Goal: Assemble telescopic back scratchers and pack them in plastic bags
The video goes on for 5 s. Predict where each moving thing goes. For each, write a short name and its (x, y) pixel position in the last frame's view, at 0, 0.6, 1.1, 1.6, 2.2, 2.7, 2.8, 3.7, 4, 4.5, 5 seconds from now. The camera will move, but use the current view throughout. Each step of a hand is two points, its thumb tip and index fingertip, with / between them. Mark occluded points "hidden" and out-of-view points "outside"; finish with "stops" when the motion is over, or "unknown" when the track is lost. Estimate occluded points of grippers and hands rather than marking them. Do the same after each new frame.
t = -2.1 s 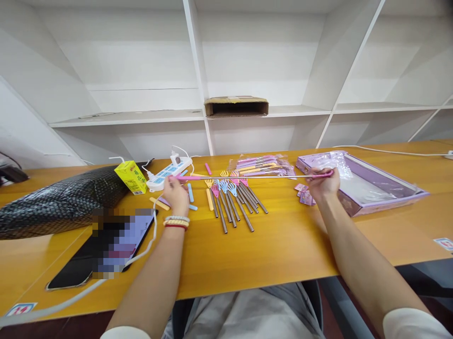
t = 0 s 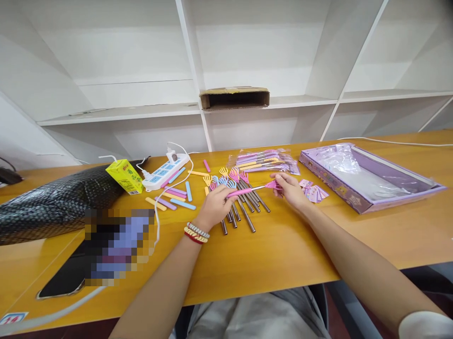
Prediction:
pink telescopic back scratcher: (253, 189) (247, 171) (248, 173) (241, 176) (246, 194) (247, 199) (249, 200) (249, 207) (249, 208) (248, 208) (247, 201)
left hand: (236, 196)/(238, 192) (193, 177)/(195, 175) (139, 175)/(135, 179) (144, 177)/(143, 178) (201, 193)/(198, 201) (240, 202)/(238, 204) (241, 203)/(240, 205) (242, 210)/(234, 212) (243, 212)/(235, 212) (244, 212)/(239, 212) (214, 201)/(211, 199)
right hand: (275, 179)/(272, 179) (316, 158)/(314, 161) (372, 160)/(362, 161) (338, 163)/(335, 163) (290, 181)/(282, 187) (264, 190)/(262, 197) (265, 190)/(262, 198) (259, 208)/(259, 212) (258, 208)/(257, 211) (257, 207)/(256, 210) (259, 200)/(258, 201)

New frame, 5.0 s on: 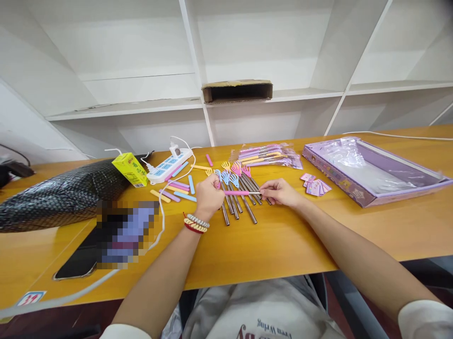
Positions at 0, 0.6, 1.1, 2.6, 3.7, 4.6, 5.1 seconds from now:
pink telescopic back scratcher: (248, 193) (247, 198) (241, 202) (250, 205) (240, 185) (236, 186) (234, 186)
left hand: (216, 193)/(214, 191) (243, 200)/(243, 196) (259, 198)/(258, 192) (268, 221)/(262, 222) (241, 190)/(238, 193) (234, 193)/(235, 190) (233, 192)/(233, 189)
right hand: (261, 193)/(260, 194) (259, 199)/(255, 198) (237, 231)/(234, 224) (244, 205)/(245, 203) (259, 180)/(260, 181) (308, 156)/(304, 157) unknown

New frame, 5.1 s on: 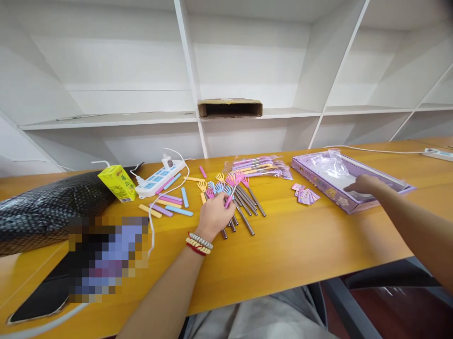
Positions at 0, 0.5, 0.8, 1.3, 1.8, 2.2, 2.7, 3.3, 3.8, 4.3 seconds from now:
pink telescopic back scratcher: (230, 198) (230, 198) (226, 192) (229, 195) (266, 186) (270, 193) (268, 187) (258, 197) (252, 201) (253, 198)
clear plastic bag: hidden hidden (277, 140) (238, 178) (249, 194) (239, 197) (231, 191) (229, 187) (212, 186) (212, 190)
left hand: (229, 203)/(229, 201) (229, 203)/(229, 201) (228, 197)/(227, 201) (235, 197)/(231, 207) (245, 207)/(247, 201) (244, 215)/(250, 207) (230, 191)/(232, 208) (237, 198)/(228, 192) (221, 187)/(216, 187) (223, 188)/(226, 190)

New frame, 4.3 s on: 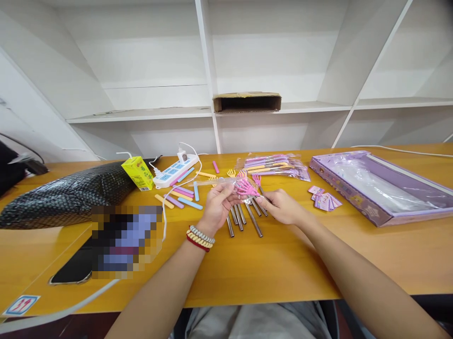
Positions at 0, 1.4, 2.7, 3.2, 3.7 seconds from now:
pink telescopic back scratcher: (263, 198) (233, 188) (239, 192) (233, 187) (237, 179)
clear plastic bag: (221, 186) (223, 184) (233, 188) (230, 184) (233, 173)
left hand: (232, 185)/(235, 187) (233, 184)/(235, 187) (254, 199)/(256, 207) (252, 202)/(251, 212) (245, 192)/(242, 194)
right hand: (257, 200)/(269, 210) (256, 202)/(261, 202) (254, 206)/(256, 202) (252, 210)/(240, 197) (251, 209)/(243, 199)

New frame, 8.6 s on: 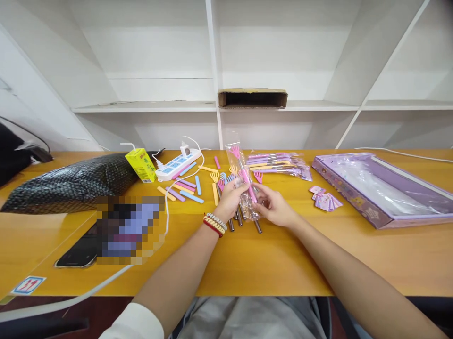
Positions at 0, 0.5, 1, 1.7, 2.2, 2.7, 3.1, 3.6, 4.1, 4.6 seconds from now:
pink telescopic back scratcher: (244, 174) (248, 177) (248, 175) (234, 173) (242, 169) (242, 168) (249, 166) (261, 166) stops
clear plastic bag: (242, 171) (247, 173) (246, 172) (232, 171) (238, 161) (237, 161) (246, 158) (262, 159) stops
left hand: (252, 183)/(251, 181) (255, 187)/(254, 184) (255, 184)/(255, 183) (249, 179)/(244, 177) (255, 183)/(253, 179) (263, 196)/(256, 179) (259, 190)/(252, 177) (263, 195)/(260, 182) (258, 191)/(255, 183) (254, 192)/(253, 186)
right hand: (255, 206)/(250, 183) (253, 208)/(251, 184) (253, 205)/(254, 181) (253, 204)/(253, 198) (258, 193)/(262, 197) (262, 189)/(267, 193) (262, 188)/(265, 193) (261, 194)/(263, 198) (260, 192)/(261, 198) (259, 193)/(259, 201)

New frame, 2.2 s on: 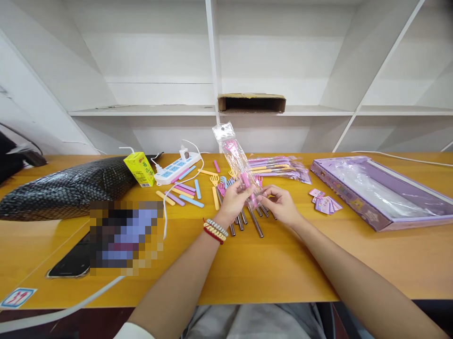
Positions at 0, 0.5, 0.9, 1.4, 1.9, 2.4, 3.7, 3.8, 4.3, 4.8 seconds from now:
pink telescopic back scratcher: (242, 173) (242, 173) (249, 170) (261, 171) stops
clear plastic bag: (238, 166) (237, 166) (246, 163) (262, 164) (258, 162) (261, 163) (264, 162) (264, 163) (264, 166) (260, 162)
left hand: (256, 188)/(254, 183) (264, 200)/(256, 183) (259, 195)/(252, 182) (263, 199)/(260, 187) (259, 195)/(255, 188) (255, 196)/(254, 190) (257, 195)/(255, 191) (259, 195)/(256, 191) (260, 196)/(255, 190) (257, 192)/(254, 188)

